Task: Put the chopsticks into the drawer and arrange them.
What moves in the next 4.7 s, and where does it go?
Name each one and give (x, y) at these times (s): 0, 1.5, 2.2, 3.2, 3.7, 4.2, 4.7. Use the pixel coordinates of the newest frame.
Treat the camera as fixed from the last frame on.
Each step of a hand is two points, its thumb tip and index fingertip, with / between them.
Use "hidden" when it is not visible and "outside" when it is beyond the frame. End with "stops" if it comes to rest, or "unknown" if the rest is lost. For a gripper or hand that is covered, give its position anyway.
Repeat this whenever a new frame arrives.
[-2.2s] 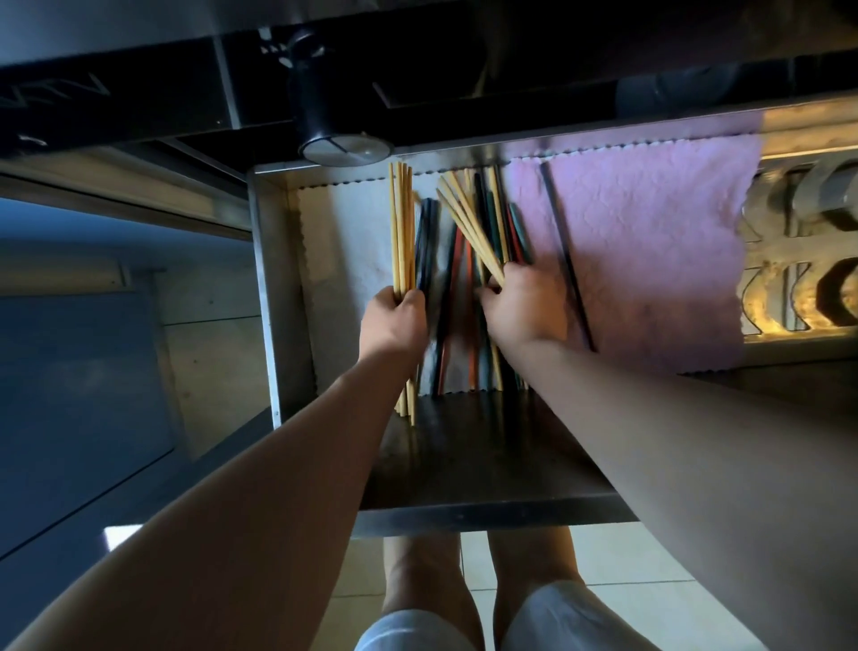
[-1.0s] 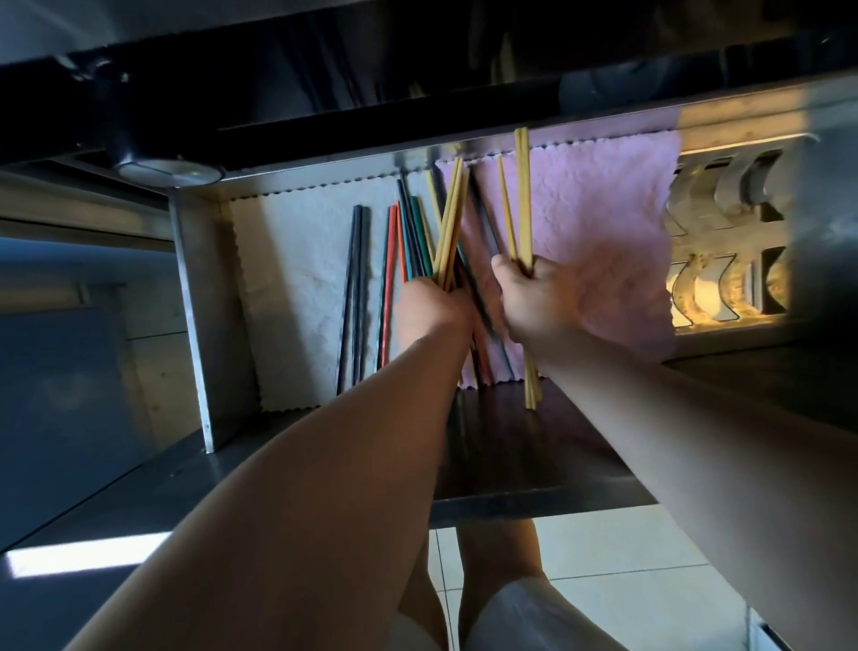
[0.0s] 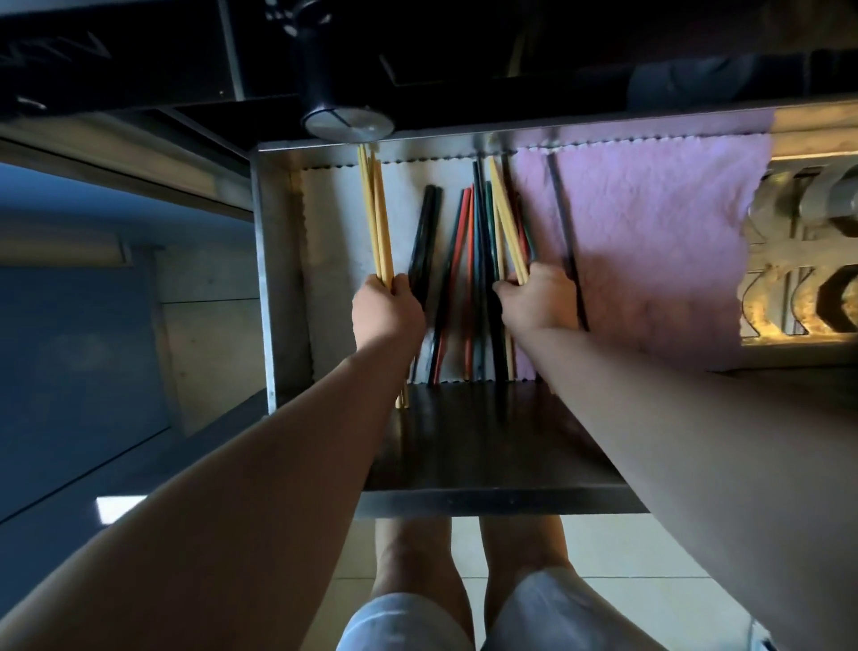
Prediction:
bunch of wooden chopsticks: (387, 275) (485, 265) (400, 289) (328, 272) (331, 273) (327, 273) (320, 275)
bunch of wooden chopsticks: (523, 275) (613, 269) (500, 281) (369, 272) stops
left hand: (396, 273)/(396, 290) (496, 264)/(497, 277) (422, 283)/(426, 290) (356, 319)/(313, 258) (359, 334)/(341, 261) (349, 328)/(326, 274) (352, 340)/(356, 261)
right hand: (503, 277)/(517, 276) (588, 273)/(587, 282) (476, 269)/(464, 280) (401, 278)/(403, 260) (398, 264)/(394, 249) (394, 269)/(395, 250) (392, 270)/(388, 257)

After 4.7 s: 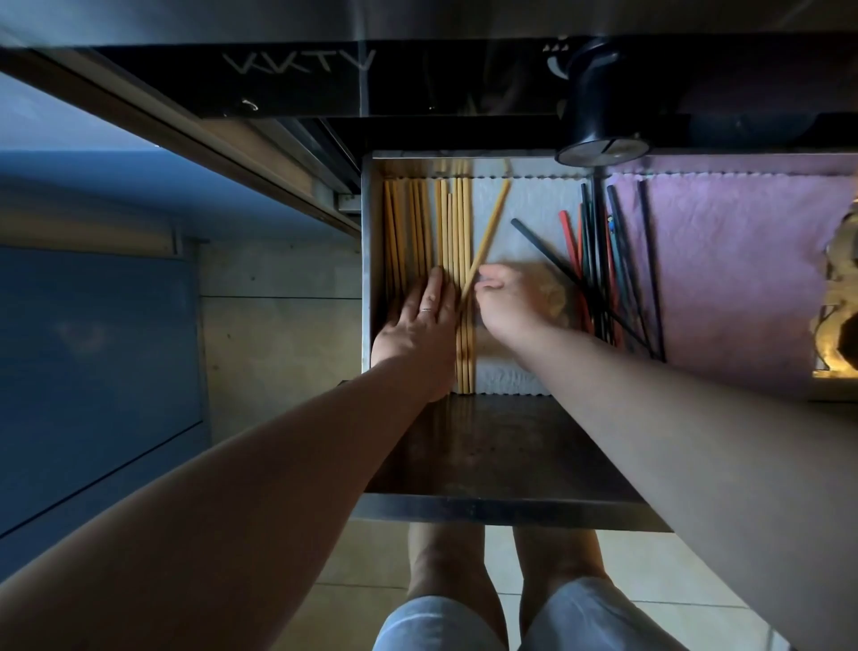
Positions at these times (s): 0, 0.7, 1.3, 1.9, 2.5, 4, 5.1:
thin wooden chopstick: hidden (446, 289) (446, 289) (437, 291) (518, 270) (462, 292) (462, 292)
left hand: (436, 348)/(448, 270) (442, 347)/(465, 280) (435, 354)/(438, 280) (415, 380)/(424, 312) (469, 347)/(497, 282) (442, 360)/(438, 289) (568, 274)/(565, 287)
right hand: (484, 282)/(475, 268) (487, 278)/(480, 253) (464, 272)/(455, 260) (435, 278)/(443, 276) (517, 256)/(514, 257) (498, 296)/(486, 287) (664, 319)/(648, 320)

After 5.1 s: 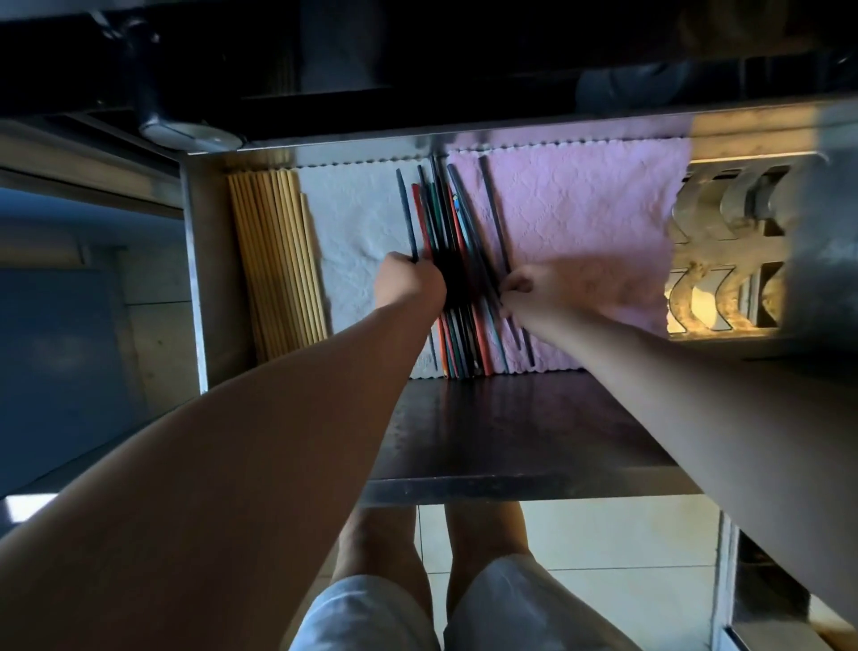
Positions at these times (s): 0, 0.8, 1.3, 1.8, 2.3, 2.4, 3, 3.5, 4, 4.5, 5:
bunch of black chopsticks: (456, 266) (456, 266) (456, 266) (453, 263) (458, 266) (458, 265) (397, 272) (396, 273) (392, 274) (405, 273) (442, 258)
bunch of black chopsticks: (508, 264) (507, 264) (524, 262) (526, 266) (515, 270) (514, 270) (488, 268) (476, 262) (473, 262) (481, 258) (513, 260)
left hand: (415, 257)/(420, 270) (439, 277)/(427, 273) (399, 287)/(406, 277) (446, 267)/(440, 259) (464, 273)/(450, 282) (462, 274)/(451, 281) (400, 262)/(414, 279) (395, 260)/(414, 272) (394, 263)/(410, 277) (422, 268)/(427, 278) (461, 261)/(452, 269)
right hand: (511, 294)/(495, 297) (502, 260)/(509, 256) (523, 260)/(526, 263) (523, 257)/(527, 264) (515, 266)/(511, 272) (516, 264)/(510, 272) (468, 264)/(469, 271) (477, 258)/(474, 249) (460, 264)/(463, 267) (464, 253)/(468, 259) (505, 258)/(516, 272)

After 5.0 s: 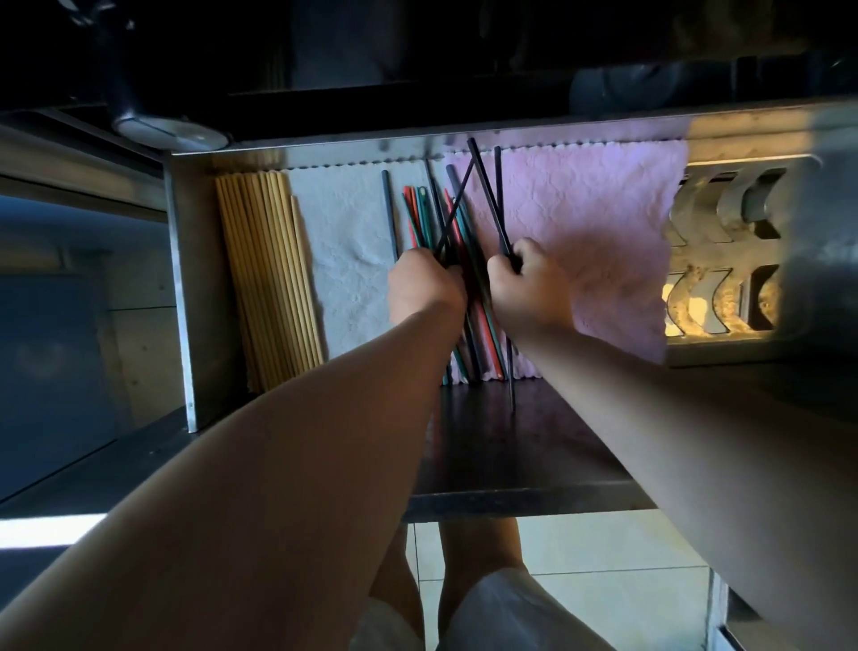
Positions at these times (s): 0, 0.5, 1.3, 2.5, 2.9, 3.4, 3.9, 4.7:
bunch of black chopsticks: (437, 262) (431, 259) (406, 270) (324, 279) (319, 279) (316, 279) (313, 272) (313, 272)
bunch of black chopsticks: (511, 264) (516, 267) (494, 270) (346, 277) (334, 278) (326, 278) (322, 272) (322, 272)
bunch of navy and teal chopsticks: hidden hidden hidden (459, 262) (459, 262) (459, 262) (469, 268) (480, 274)
left hand: (456, 265)/(448, 273) (432, 250)/(431, 264) (410, 253)/(423, 275) (293, 313)/(289, 268) (292, 329)/(303, 258) (299, 331)/(311, 261) (397, 305)/(395, 292) (429, 293)/(425, 299)
right hand: (502, 263)/(515, 277) (494, 252)/(498, 279) (467, 240)/(460, 270) (355, 276)/(358, 260) (328, 276)/(326, 266) (342, 281)/(333, 272) (468, 280)/(457, 266) (488, 289)/(487, 285)

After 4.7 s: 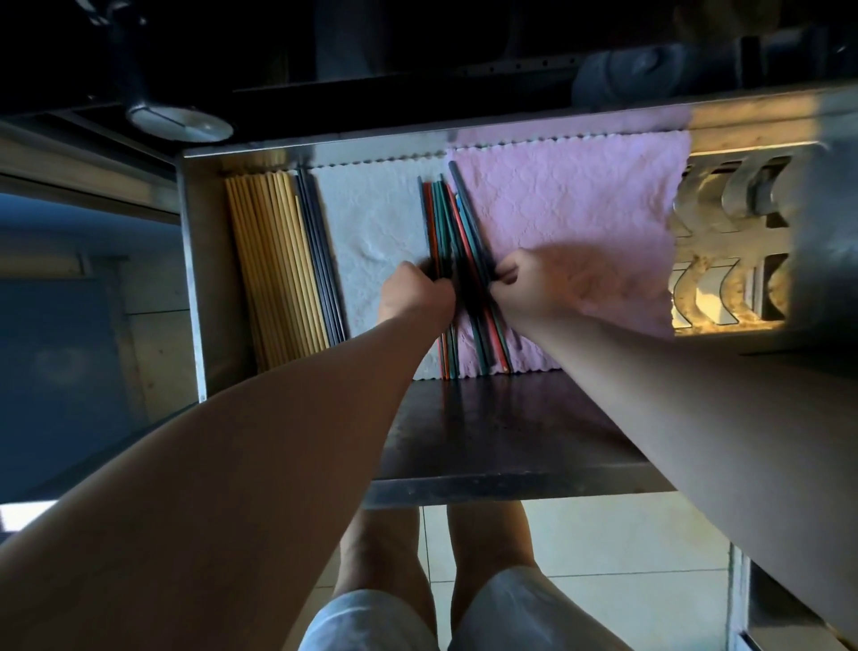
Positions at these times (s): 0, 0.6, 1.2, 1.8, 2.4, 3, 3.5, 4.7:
bunch of blue and green chopsticks: (441, 275) (417, 276) (439, 266) (442, 270) (441, 261) (388, 276) (378, 283) (448, 265)
bunch of navy and teal chopsticks: (483, 266) (519, 259) (521, 263) (522, 267) (519, 268) (480, 270) (469, 271) (520, 268)
left hand: (434, 287)/(430, 294) (443, 287)/(435, 296) (455, 274)/(450, 276) (443, 276)/(445, 263) (449, 267)/(439, 275) (388, 267)/(397, 276) (394, 275)/(392, 280) (462, 261)/(467, 272)
right hand: (492, 282)/(491, 278) (522, 262)/(523, 262) (515, 256)/(505, 266) (513, 261)/(500, 271) (515, 264)/(517, 283) (461, 268)/(460, 263) (461, 269)/(465, 262) (492, 269)/(492, 276)

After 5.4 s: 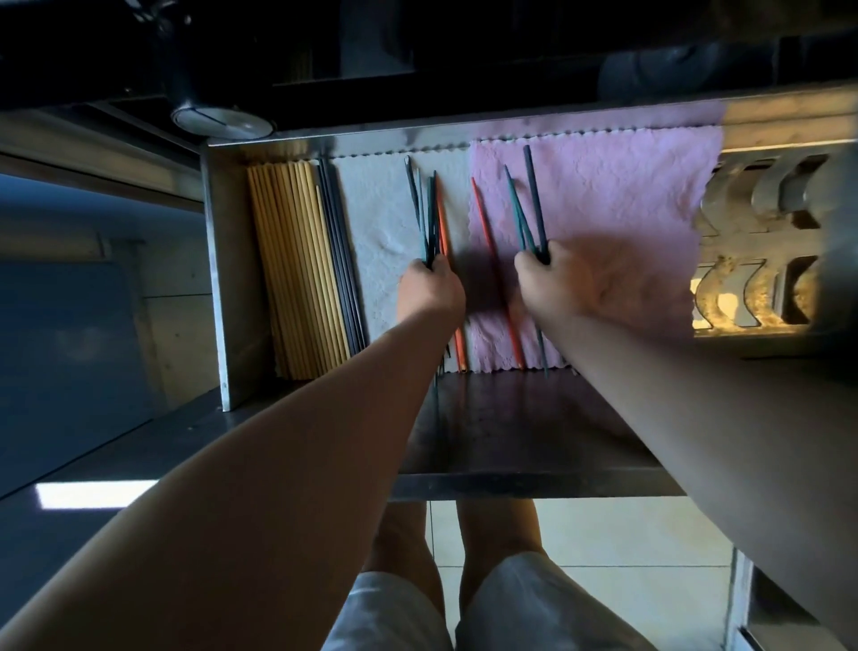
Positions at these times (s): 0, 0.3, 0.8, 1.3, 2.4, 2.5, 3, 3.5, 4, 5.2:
bunch of blue and green chopsticks: (433, 268) (453, 265) (428, 274) (368, 271) (366, 271) stops
bunch of navy and teal chopsticks: (539, 260) (547, 264) (510, 273) (426, 268) (388, 265) (386, 265) (383, 262) (398, 264) stops
pair of orange-red chopsticks: (450, 274) (478, 269) (494, 272) (490, 264) stops
pair of red chopsticks: (497, 273) (497, 273) (538, 265) (534, 259) stops
left hand: (435, 257)/(440, 272) (459, 252)/(467, 270) (434, 260)/(442, 275) (387, 285)/(379, 271) (345, 321)/(360, 248) (343, 318)/(357, 245) (336, 320)/(352, 253) (330, 319)/(355, 254) (335, 322)/(367, 260) (321, 329)/(353, 270)
right hand: (526, 256)/(531, 272) (535, 259)/(541, 277) (484, 251)/(482, 273) (404, 271)/(399, 272) (395, 263)/(399, 240) (395, 262)/(399, 237) (385, 243)/(378, 226) (384, 242)/(395, 238) (365, 234)/(365, 239) (345, 251)/(368, 253)

